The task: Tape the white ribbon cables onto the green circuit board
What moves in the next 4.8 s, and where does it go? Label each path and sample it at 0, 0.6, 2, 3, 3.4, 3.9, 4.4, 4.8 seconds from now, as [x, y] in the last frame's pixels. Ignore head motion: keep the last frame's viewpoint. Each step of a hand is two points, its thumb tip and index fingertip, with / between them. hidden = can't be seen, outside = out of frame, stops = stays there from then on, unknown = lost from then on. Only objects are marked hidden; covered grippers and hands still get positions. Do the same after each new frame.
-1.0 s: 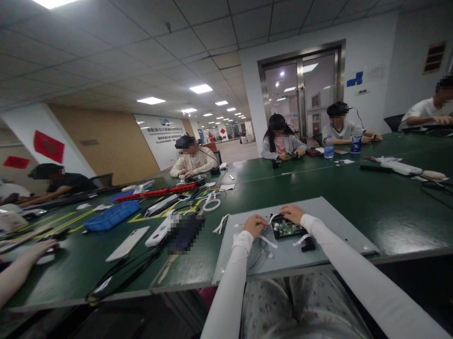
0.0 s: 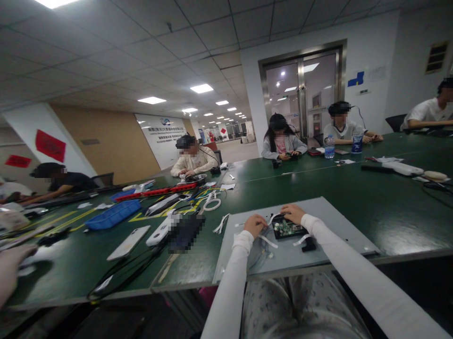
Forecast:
left hand: [262, 224]/[268, 226] [262, 225]/[267, 226] [262, 225]/[267, 223] [271, 277]/[260, 250] [272, 277]/[261, 249] [277, 282]/[272, 245] [280, 277]/[279, 252] [279, 269]/[279, 246]
right hand: [286, 216]/[280, 214] [286, 216]/[280, 214] [289, 216]/[288, 206] [337, 270]/[315, 233] [337, 271]/[317, 234] [342, 267]/[321, 230] stops

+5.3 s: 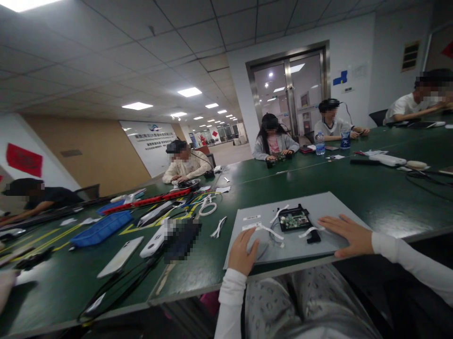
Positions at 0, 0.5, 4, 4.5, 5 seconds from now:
gray metal panel: [297, 229] [306, 214] [367, 186] stops
green circuit board in black frame: [294, 220] [294, 220] hidden [353, 176] [349, 163]
left hand: [258, 242]/[258, 229] [249, 241]/[250, 230] [252, 246]/[254, 239] stops

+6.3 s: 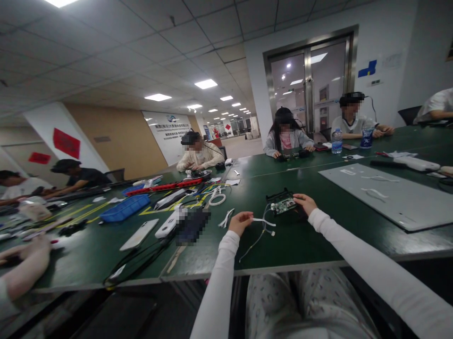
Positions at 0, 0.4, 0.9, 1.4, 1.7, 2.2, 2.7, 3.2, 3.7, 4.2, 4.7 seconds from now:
white ribbon cable strip: [263, 221] [257, 214] [243, 228] [242, 225] [242, 219] stops
left hand: [254, 219]/[253, 214] [248, 215]/[247, 209] [236, 216]/[239, 207] [240, 220]/[248, 208] [240, 224]/[249, 212] [241, 226]/[250, 211] [242, 219]/[246, 207] [247, 219]/[249, 206] [277, 217]/[270, 204] [276, 220]/[275, 209] [275, 219]/[275, 211]
right hand: [294, 199]/[295, 196] [295, 199]/[296, 196] [295, 199]/[296, 196] [294, 200]/[295, 196] [294, 200]/[295, 196] [294, 200]/[295, 196] [294, 200]/[295, 196] [294, 200]/[294, 197] [296, 203]/[295, 200] [323, 199]/[325, 194] [341, 197]/[343, 194]

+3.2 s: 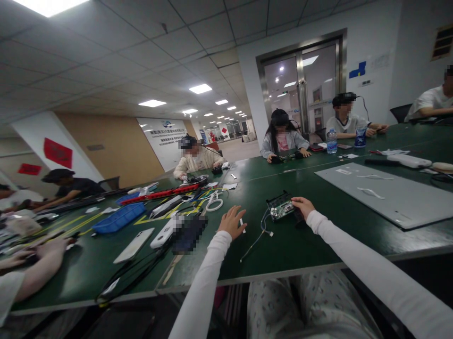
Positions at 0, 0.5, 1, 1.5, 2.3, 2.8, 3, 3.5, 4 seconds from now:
gray metal panel: [382, 191] [382, 191] [382, 191] [381, 191] [388, 200] [381, 217] [381, 216] [381, 214] [379, 206]
green circuit board in black frame: [282, 209] [282, 211] [284, 212] [284, 212] [283, 211] [281, 214] [281, 214] [263, 196] [248, 190]
left hand: [245, 225]/[247, 211] [276, 221]/[268, 208] [275, 224]/[273, 213] [274, 223]/[273, 215] [273, 222]/[272, 215] [275, 225]/[273, 218] [273, 222]/[272, 217] [257, 209]/[254, 207] [242, 205]/[242, 204]
right hand: [292, 203]/[292, 199] [294, 206]/[293, 202] [321, 201]/[323, 195] [339, 198]/[340, 194] [339, 213]/[338, 204] [374, 262]/[355, 236] [395, 253]/[370, 235] [420, 249]/[391, 236] [427, 238]/[401, 228]

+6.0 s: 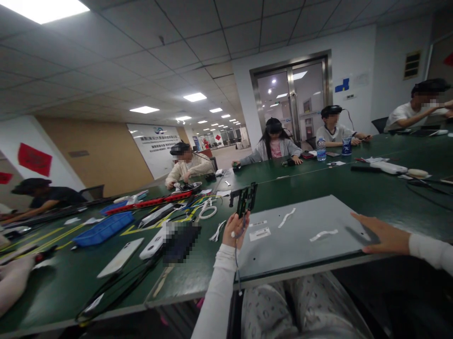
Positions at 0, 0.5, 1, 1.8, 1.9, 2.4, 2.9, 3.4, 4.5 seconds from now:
green circuit board in black frame: [246, 200] [223, 201] [240, 200] [257, 206] [260, 207] [286, 218] [285, 219] [280, 221] [280, 221]
white ribbon cable strip: [235, 229] [235, 229] [235, 229] [235, 229] [235, 229] [235, 229] [235, 229] [234, 226] [238, 219]
white ribbon cable strip: [287, 217] [287, 217] [282, 216] [279, 205] [281, 190] [297, 195] [295, 196] hidden [289, 190]
white ribbon cable strip: [323, 234] [323, 234] [323, 234] [323, 234] [323, 234] [315, 228] [315, 229] [314, 229] [296, 218]
left hand: [238, 216]/[237, 216] [219, 219]/[224, 213] [235, 217]/[234, 215] [250, 222]/[247, 221] [253, 221]/[250, 221] [278, 228]/[276, 223] [277, 233]/[276, 224] [239, 231]/[237, 225] [227, 214]/[227, 213]
right hand: [366, 247]/[353, 215] [330, 226]/[322, 215] [288, 214]/[282, 213] [291, 202]/[287, 202] [297, 199]/[290, 194] [321, 228]/[305, 203] [319, 229]/[304, 206] [322, 227]/[304, 210] [310, 218]/[300, 199]

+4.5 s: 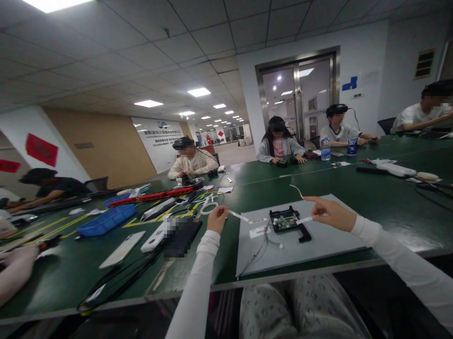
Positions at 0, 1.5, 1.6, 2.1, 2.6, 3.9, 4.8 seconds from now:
white ribbon cable strip: [239, 217] [258, 223] [258, 222] hidden hidden hidden hidden
white ribbon cable strip: [297, 189] [280, 203] [279, 206] [268, 210] [269, 219] [264, 223] [246, 221]
white ribbon cable strip: [305, 219] [285, 236] [283, 238] [273, 248] [273, 248] [265, 255] [279, 244]
left hand: [228, 211]/[228, 210] [254, 231]/[254, 215] [252, 232]/[253, 214] [269, 225]/[271, 221] [263, 222]/[263, 223] [265, 225]/[262, 227] [244, 233]/[245, 221]
right hand: [314, 219]/[304, 199] [295, 234]/[286, 213] [293, 235]/[283, 214] [285, 246]/[271, 218] [282, 245]/[271, 219] [273, 253]/[263, 226] [288, 240]/[278, 222]

